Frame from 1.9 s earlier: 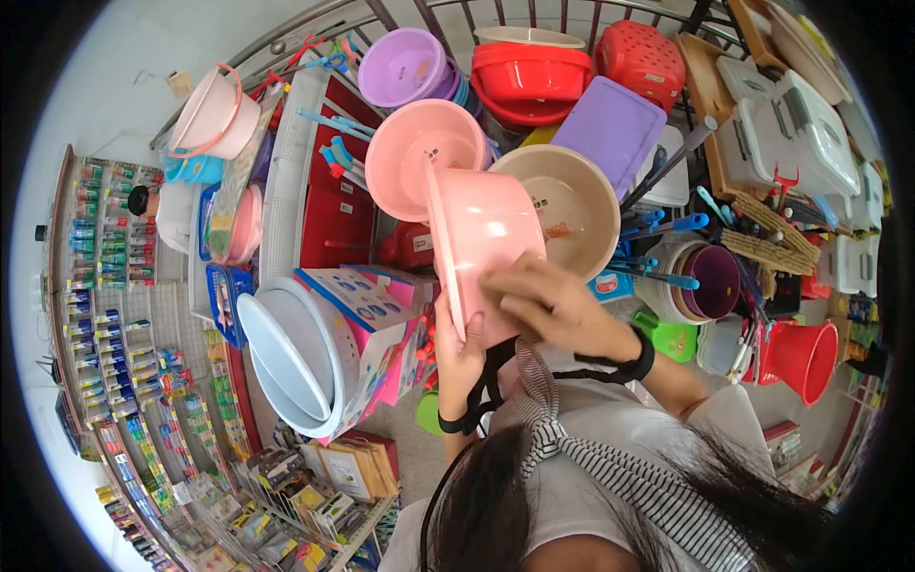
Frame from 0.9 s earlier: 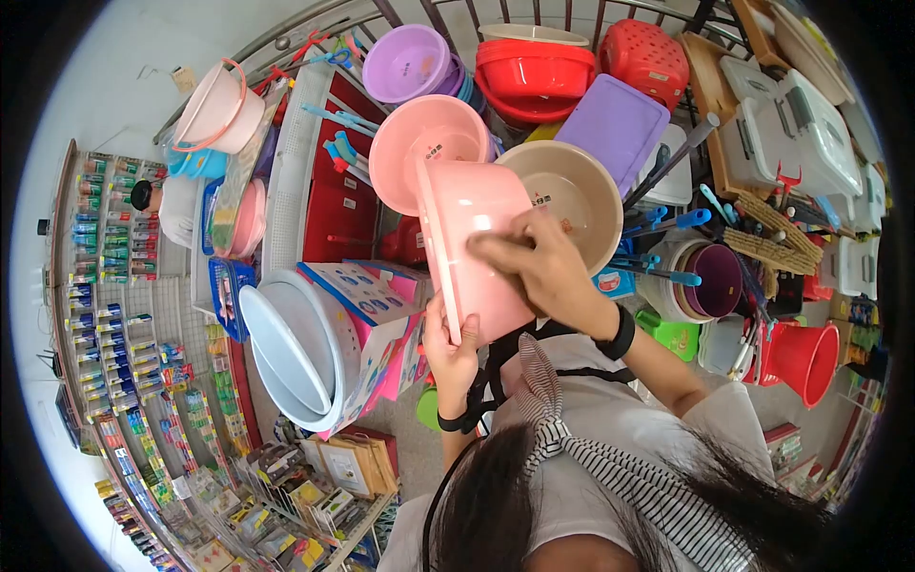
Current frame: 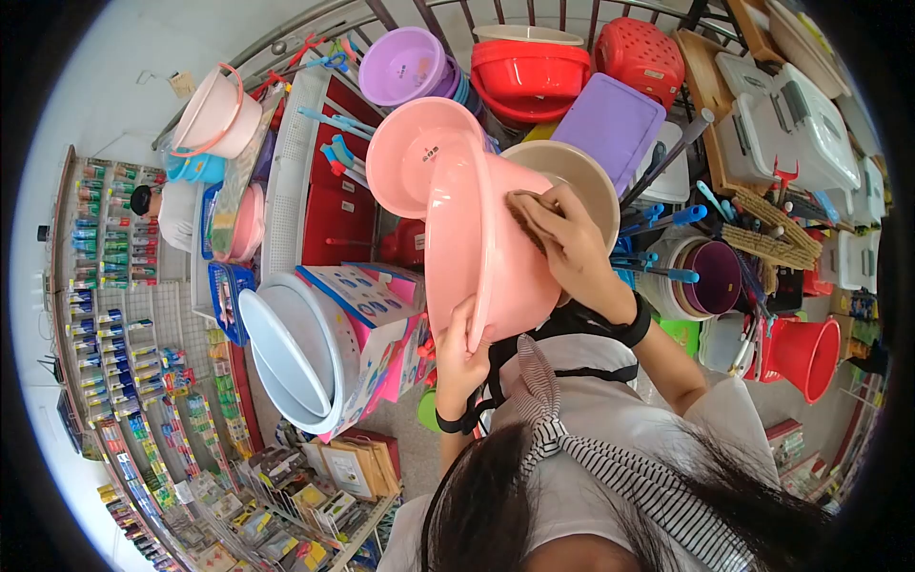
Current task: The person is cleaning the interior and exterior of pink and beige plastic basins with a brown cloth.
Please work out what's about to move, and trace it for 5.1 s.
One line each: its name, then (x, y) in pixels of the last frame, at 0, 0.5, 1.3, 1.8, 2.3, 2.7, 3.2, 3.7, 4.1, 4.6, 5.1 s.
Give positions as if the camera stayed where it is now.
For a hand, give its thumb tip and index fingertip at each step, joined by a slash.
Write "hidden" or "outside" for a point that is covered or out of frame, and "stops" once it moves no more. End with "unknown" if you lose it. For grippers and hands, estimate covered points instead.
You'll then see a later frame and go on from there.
pink plastic basin: (489, 246) (485, 249) (488, 231) (514, 269) (499, 257) (493, 254) (495, 263) (501, 264) (497, 246) (478, 226) (488, 251)
brown cloth: (529, 217) (520, 234) (518, 294) (539, 230) (513, 259) (515, 261) (512, 230) (536, 280) (549, 242) (521, 280) (510, 234)
left hand: (495, 325)/(472, 294) (489, 326)/(474, 294) (488, 322)/(480, 290) (487, 338)/(485, 291) (473, 340)/(471, 296) (469, 338)/(467, 295) (455, 343)/(459, 304) (460, 339)/(464, 296) (471, 341)/(486, 299) (484, 317)/(481, 295) (463, 337)/(462, 297)
right hand: (541, 231)/(517, 204) (531, 234)/(502, 210) (485, 298)/(484, 290) (516, 232)/(502, 206) (512, 264)/(482, 249) (507, 265)/(481, 251) (522, 234)/(492, 226) (552, 279)/(520, 278) (539, 205)/(523, 193) (483, 301)/(482, 287) (501, 233)/(474, 191)

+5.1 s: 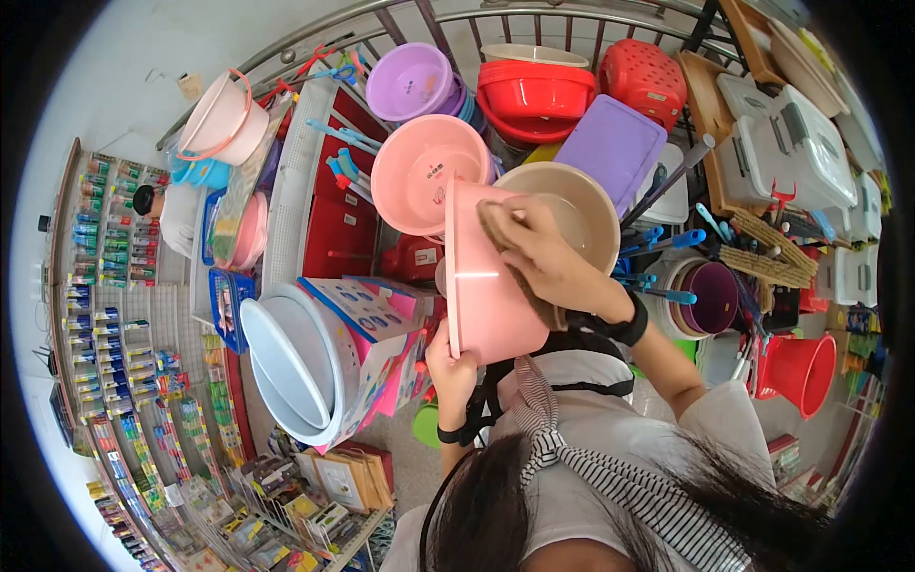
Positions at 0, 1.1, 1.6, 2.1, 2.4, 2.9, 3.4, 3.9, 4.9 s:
pink plastic basin: (493, 272) (488, 266) (475, 265) (474, 254) (489, 249) (486, 255) (481, 274) (487, 271) (482, 249)
brown cloth: (518, 257) (518, 227) (527, 255) (528, 257) (542, 299) (557, 254) (515, 263) (527, 214) (540, 277)
left hand: (467, 355)/(467, 316) (451, 359)/(459, 320) (455, 362)/(467, 325) (464, 350)/(472, 313) (451, 338)/(452, 314) (455, 346)/(455, 321) (443, 359)/(447, 331) (442, 369)/(453, 356) (473, 342)/(480, 318)
right hand: (509, 256)/(485, 215) (523, 219)/(496, 193) (509, 226)/(493, 218) (496, 262)/(499, 254) (475, 342)/(457, 318) (490, 324)/(461, 315) (524, 276)/(491, 270) (535, 218)/(500, 201) (489, 312)/(483, 297)

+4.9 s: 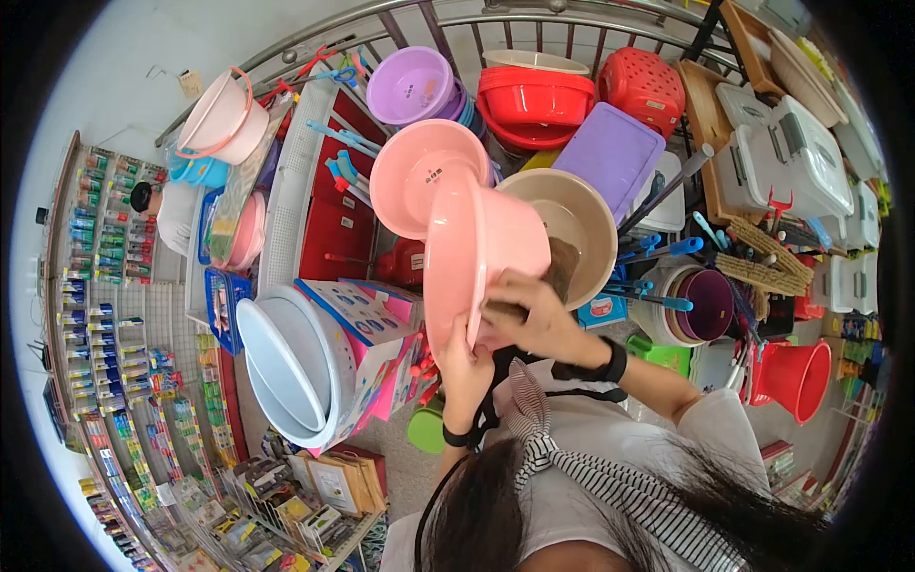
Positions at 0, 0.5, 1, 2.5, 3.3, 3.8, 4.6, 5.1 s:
pink plastic basin: (482, 255) (505, 281) (481, 274) (501, 233) (430, 179) (429, 178) (437, 186) (439, 183)
brown cloth: (540, 283) (526, 293) (519, 310) hidden (511, 185) (504, 192) (532, 182) (537, 184)
left hand: (472, 347)/(479, 322) (467, 355)/(471, 332) (439, 356)/(441, 338) (486, 354)/(497, 340) (376, 236)/(373, 226) (387, 226)/(377, 219) (409, 221)/(382, 222) (424, 230)/(397, 221)
right hand: (489, 317)/(483, 302) (513, 292)/(498, 280) (514, 318)/(496, 311) (594, 239)/(584, 226) (474, 148)/(485, 150) (468, 155)/(477, 129) (483, 168)/(487, 141) (489, 171)/(495, 140)

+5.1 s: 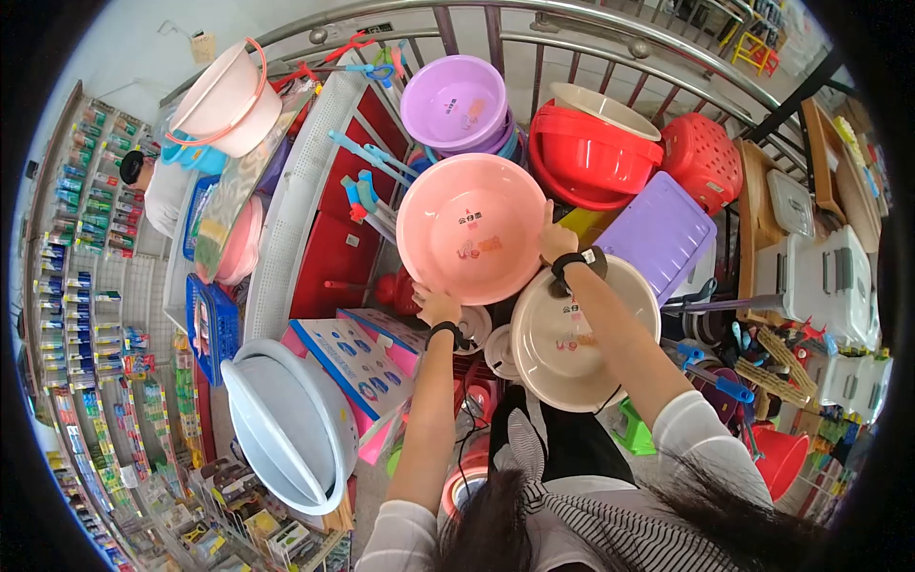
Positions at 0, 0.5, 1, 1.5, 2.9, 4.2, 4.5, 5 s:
pink plastic basin: (472, 229) (472, 248) (485, 249) stops
brown cloth: (589, 265) (582, 307) (583, 351) (573, 345) (584, 324) stops
left hand: (451, 289)/(420, 272) (489, 271)/(471, 238) (545, 337)/(592, 290) (557, 325)/(610, 331) (511, 330)/(529, 296) (513, 321)/(524, 298) (512, 322)/(523, 300) (525, 332)/(512, 310)
right hand: (538, 236)/(552, 201) (557, 292)/(566, 295) (561, 342)/(561, 324) (562, 344)/(541, 313) (595, 336)/(598, 328) stops

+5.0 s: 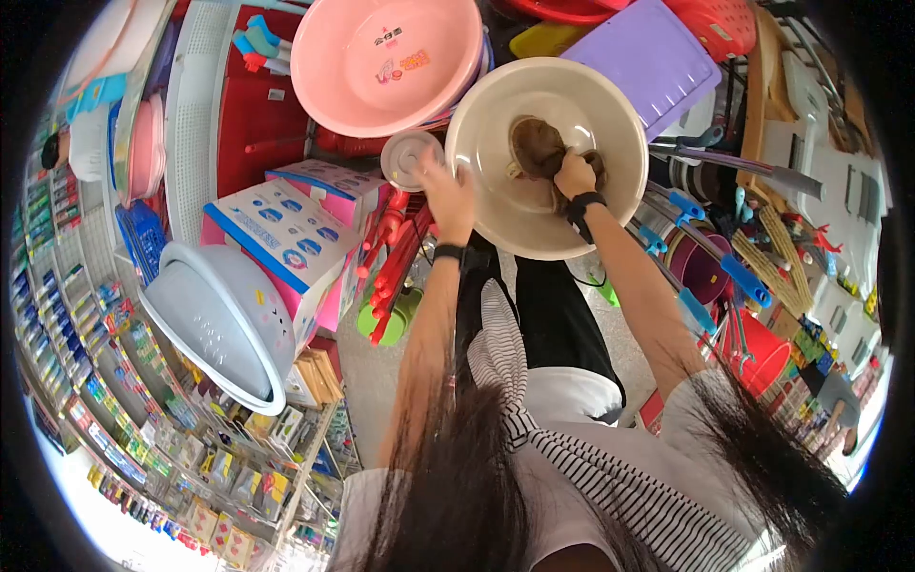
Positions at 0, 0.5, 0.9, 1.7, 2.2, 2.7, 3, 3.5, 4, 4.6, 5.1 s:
brown cloth: (548, 152) (669, 236) (670, 259) (683, 255) (724, 302) (846, 344) (825, 499) hidden outside (479, 423) (484, 262)
beige plastic basin: (546, 157) (545, 155) (547, 155) (550, 155) (515, 195) (509, 278) (522, 282) (517, 288) (511, 297) (526, 286) (520, 290)
left hand: (469, 160)/(447, 131) (467, 191)/(451, 190) (472, 195)/(457, 198) (486, 204)/(480, 192) (416, 305)/(383, 238) (331, 427)/(294, 345) (354, 421)/(341, 351) (361, 436)/(339, 368) (363, 439)/(346, 377) (372, 434)/(354, 357) (375, 438)/(355, 359)
right hand: (563, 163)/(573, 159) (694, 265)/(694, 234) (698, 289)/(699, 263) (708, 278)/(706, 253) (765, 309)/(765, 279) unknown

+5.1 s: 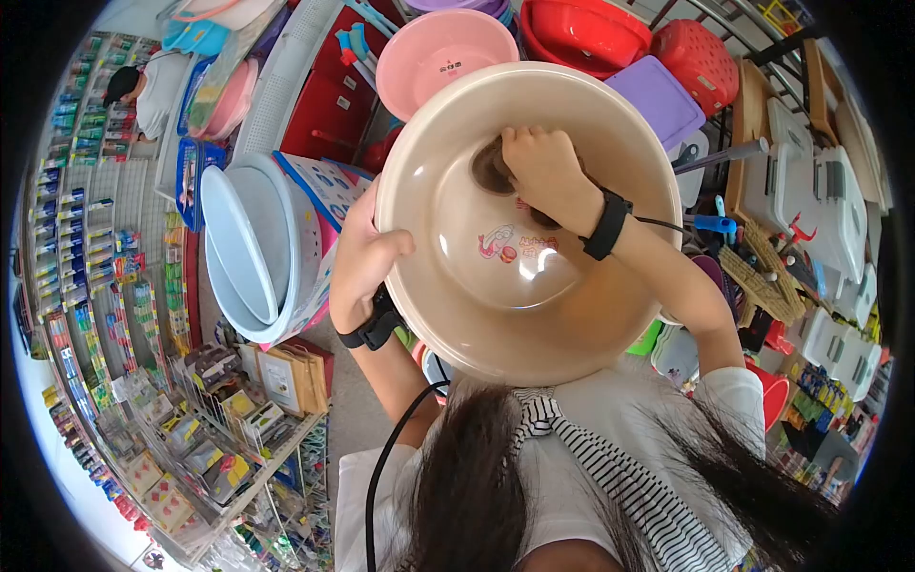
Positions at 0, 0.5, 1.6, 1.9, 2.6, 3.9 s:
brown cloth: (506, 172) (505, 202) (523, 197) (520, 221) (584, 203) (519, 306)
left hand: (407, 247)/(417, 169) (410, 253)/(416, 177) (425, 250)/(435, 169) (425, 249)/(431, 177) (420, 260)/(426, 181) (420, 245)/(428, 183)
right hand: (526, 174)/(517, 147) (459, 220)/(454, 205) (477, 195)/(474, 174) (459, 237)/(458, 227) (557, 196)/(556, 182) (480, 316)/(473, 303)

